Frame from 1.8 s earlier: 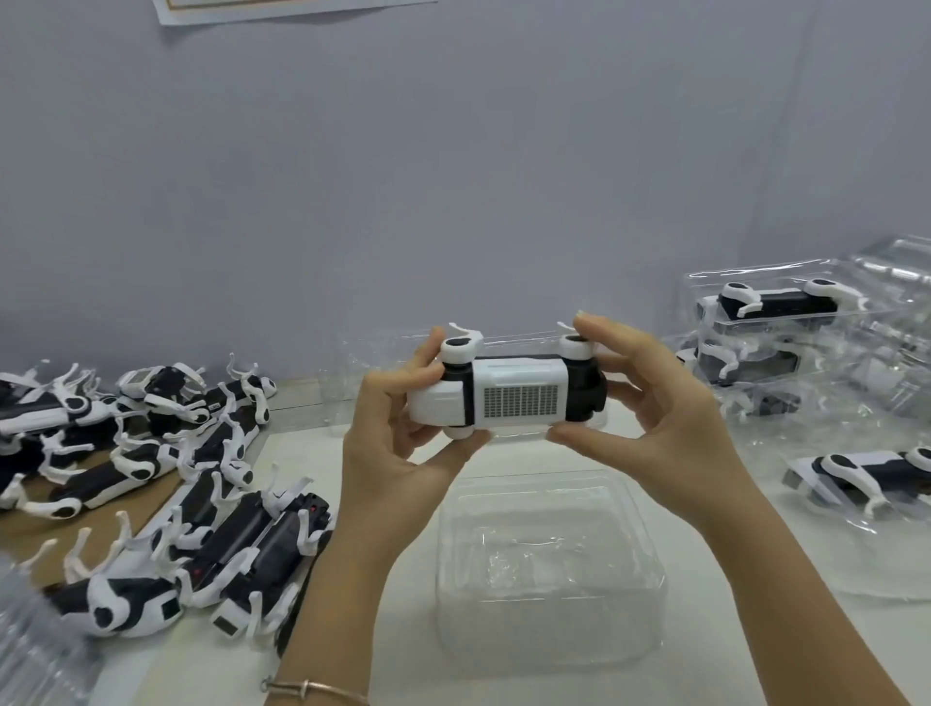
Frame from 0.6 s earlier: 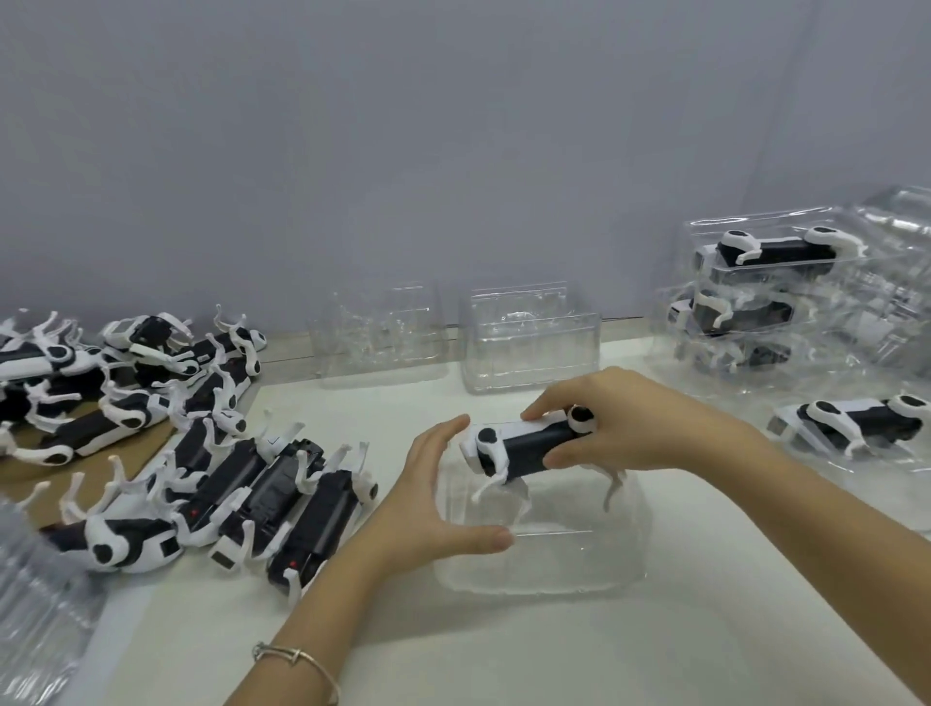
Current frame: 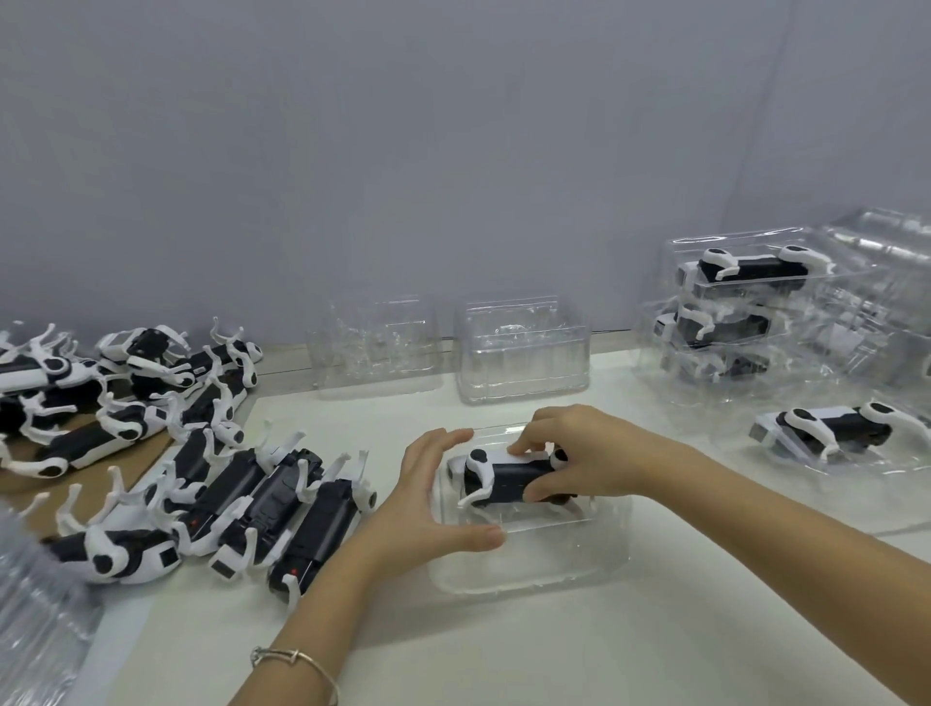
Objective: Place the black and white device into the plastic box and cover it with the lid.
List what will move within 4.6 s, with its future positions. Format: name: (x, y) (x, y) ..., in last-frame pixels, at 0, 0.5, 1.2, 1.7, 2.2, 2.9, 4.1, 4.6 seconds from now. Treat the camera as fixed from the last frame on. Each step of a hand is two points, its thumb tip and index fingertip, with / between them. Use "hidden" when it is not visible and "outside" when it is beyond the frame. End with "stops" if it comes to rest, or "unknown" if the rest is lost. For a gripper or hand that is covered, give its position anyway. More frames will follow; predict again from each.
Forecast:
black and white robot dog: (509, 477) (521, 480) (516, 473) (514, 474) (530, 412) (493, 439) (560, 437) (815, 360)
clear plastic tray: (529, 512) (531, 509) (527, 502) (515, 504) (541, 425) (510, 449) (576, 453) (889, 371)
left hand: (507, 546)/(484, 430) (504, 540)/(484, 456) (482, 440)/(416, 389) (475, 441)/(434, 408) (401, 367)/(392, 328) (521, 438)/(495, 420) (586, 532)/(453, 398) (920, 429)/(736, 306)
right hand: (519, 488)/(502, 446) (531, 437)/(521, 402) (566, 428)/(567, 397) (532, 502)/(525, 394) (563, 451)/(544, 393) (539, 464)/(505, 421) (642, 481)/(670, 388) outside

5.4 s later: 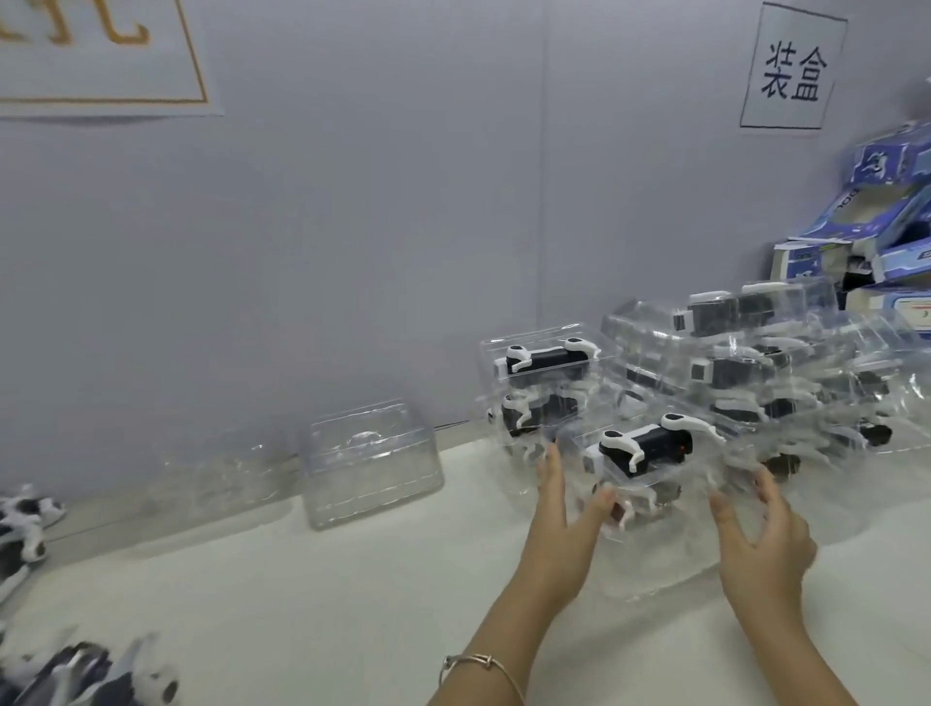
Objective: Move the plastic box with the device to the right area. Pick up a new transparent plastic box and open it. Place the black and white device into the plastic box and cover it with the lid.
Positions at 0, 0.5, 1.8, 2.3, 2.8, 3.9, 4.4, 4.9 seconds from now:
clear plastic tray: (650, 469) (581, 497) stops
clear plastic tray: (371, 464) (371, 464) (300, 528) (343, 465) hidden (296, 697) outside outside
clear plastic tray: hidden hidden (215, 578) (154, 596) (230, 538) stops
black and white robot dog: outside outside outside outside outside outside (86, 619) (290, 470)
left hand: (622, 485)/(554, 431) (298, 572)/(276, 536) (288, 556)/(275, 547) (233, 580)/(226, 577) unknown
right hand: (706, 483)/(743, 467) (572, 510)/(571, 482) (316, 519)/(318, 487) (367, 476)/(364, 452) unknown

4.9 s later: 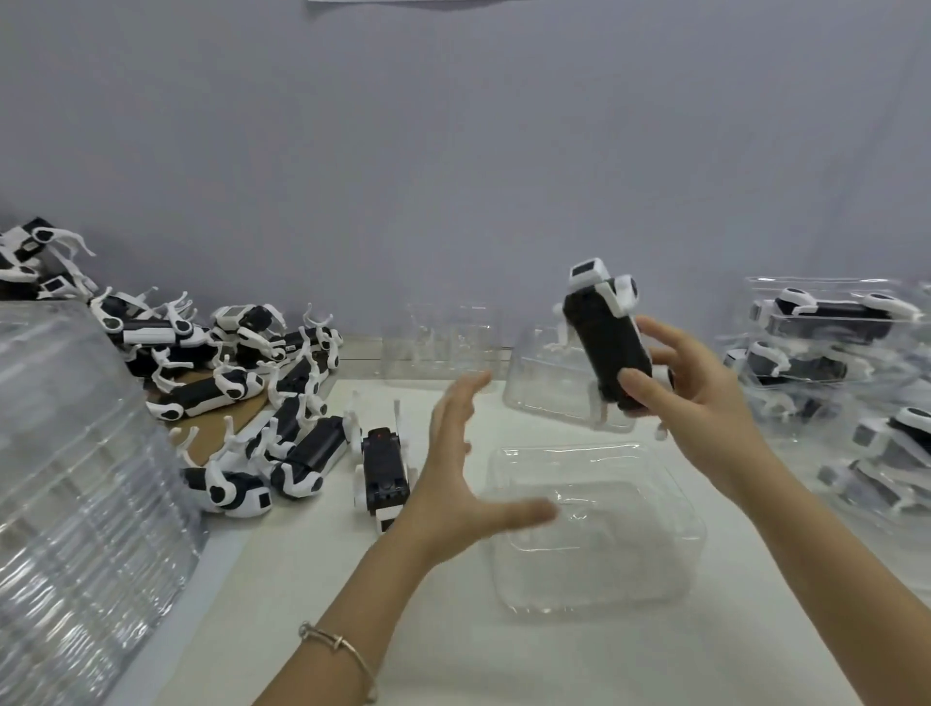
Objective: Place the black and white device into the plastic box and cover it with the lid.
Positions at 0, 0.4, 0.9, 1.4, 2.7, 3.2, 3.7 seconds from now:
clear plastic tray: (594, 524) (571, 539) (566, 542) (564, 530) (601, 478) (723, 510) (653, 487)
black and white robot dog: (611, 338) (586, 443) (554, 499) (559, 503) (597, 470) (660, 463) (614, 458)
left hand: (565, 513)/(494, 369) (524, 588)/(473, 429) (514, 591)/(508, 463) (504, 454)/(461, 419) (587, 473)/(547, 349) (660, 520)/(641, 438) (630, 500)/(612, 423)
right hand: (620, 371)/(640, 315) (610, 462)/(587, 411) (575, 500)/(532, 464) (620, 449)/(654, 400) (622, 483)/(601, 440) unknown

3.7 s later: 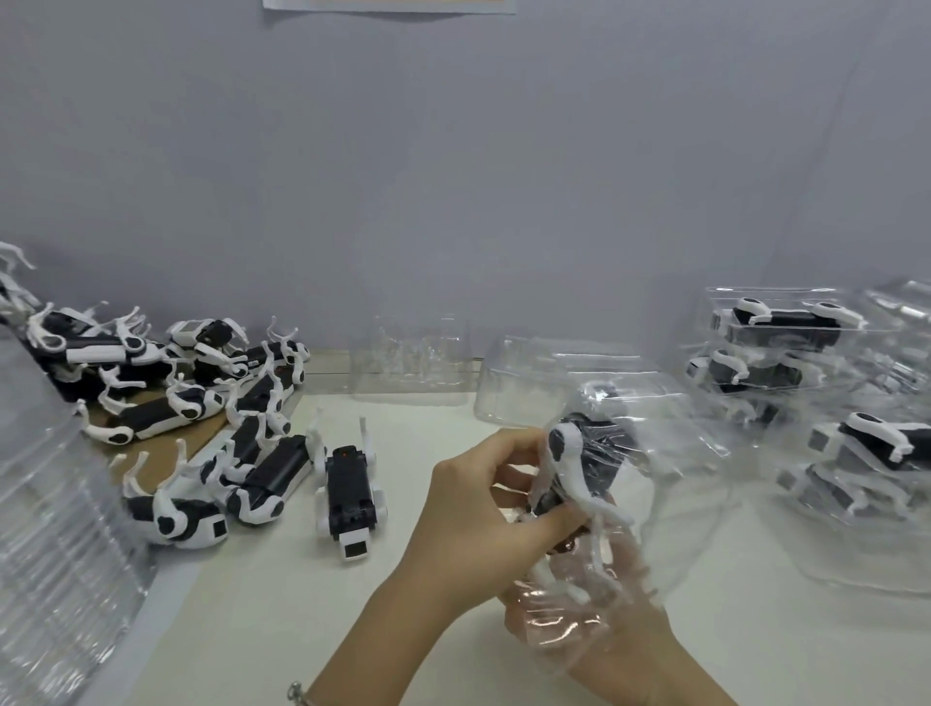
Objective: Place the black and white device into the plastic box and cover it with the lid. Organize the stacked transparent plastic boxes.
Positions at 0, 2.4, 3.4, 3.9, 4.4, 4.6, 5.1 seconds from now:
clear plastic tray: (618, 502) (856, 392) stops
black and white robot dog: (579, 473) (863, 379) stops
tall stack of clear trays: (61, 531) (61, 531) hidden hidden hidden (576, 426) (540, 366)

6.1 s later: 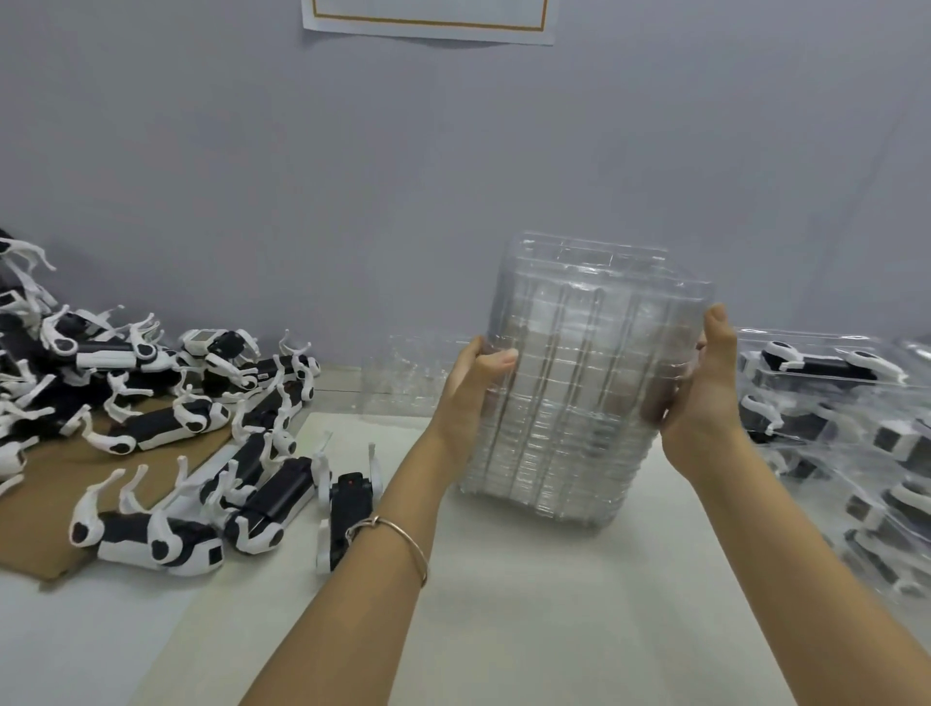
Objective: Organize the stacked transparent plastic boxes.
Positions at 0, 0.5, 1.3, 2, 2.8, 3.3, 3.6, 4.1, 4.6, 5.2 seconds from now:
tall stack of clear trays: (582, 381) (572, 407) (599, 389) (598, 399) (614, 395) (604, 383) (567, 378) (536, 364) (532, 385) (542, 405)
left hand: (526, 351)/(514, 342) (518, 285)/(514, 330) (499, 371)/(501, 329) (593, 419)/(520, 317) (614, 395)/(560, 346) (592, 407)/(542, 368) (564, 407)/(490, 358) (544, 388)/(455, 332) (543, 403)/(467, 346) (557, 435)/(481, 377)
right hand: (711, 302)/(660, 329) (687, 330)/(626, 367) (737, 353)/(702, 351) (530, 376)/(580, 291) (569, 368)/(584, 326) (590, 365)/(649, 238) (578, 404)/(596, 271) (536, 363)/(521, 283) (533, 312)/(539, 248) (547, 293)/(524, 172)

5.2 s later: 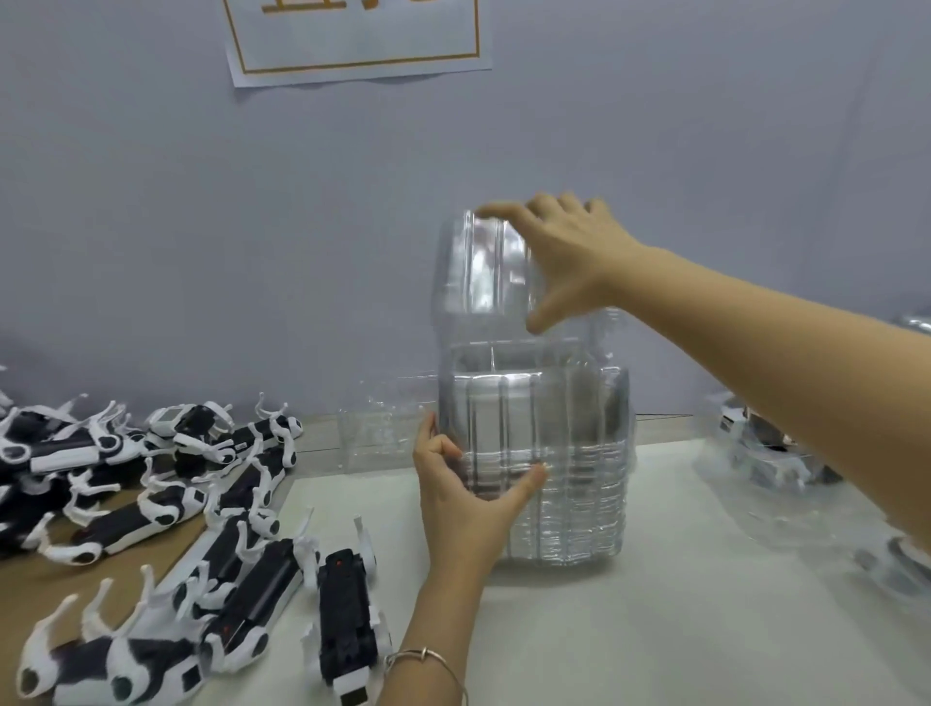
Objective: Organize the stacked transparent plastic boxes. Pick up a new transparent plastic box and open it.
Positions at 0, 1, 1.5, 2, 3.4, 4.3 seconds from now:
tall stack of clear trays: (535, 454) (574, 424) stops
short stack of clear trays: (521, 280) (654, 664) (606, 598) (606, 601) outside outside
black and white robot dog: (112, 670) (112, 670) (112, 670) (114, 660) (574, 578) (562, 486)
left hand: (557, 484)/(464, 430) outside/(522, 549) (257, 587)/(248, 572) (171, 613)/(175, 565) (617, 609)/(570, 516) (499, 530)/(484, 441)
right hand: (524, 326)/(479, 203) outside/(589, 667) (556, 676)/(551, 607) (551, 699)/(536, 603) (586, 652)/(550, 522) (625, 566)/(604, 457)

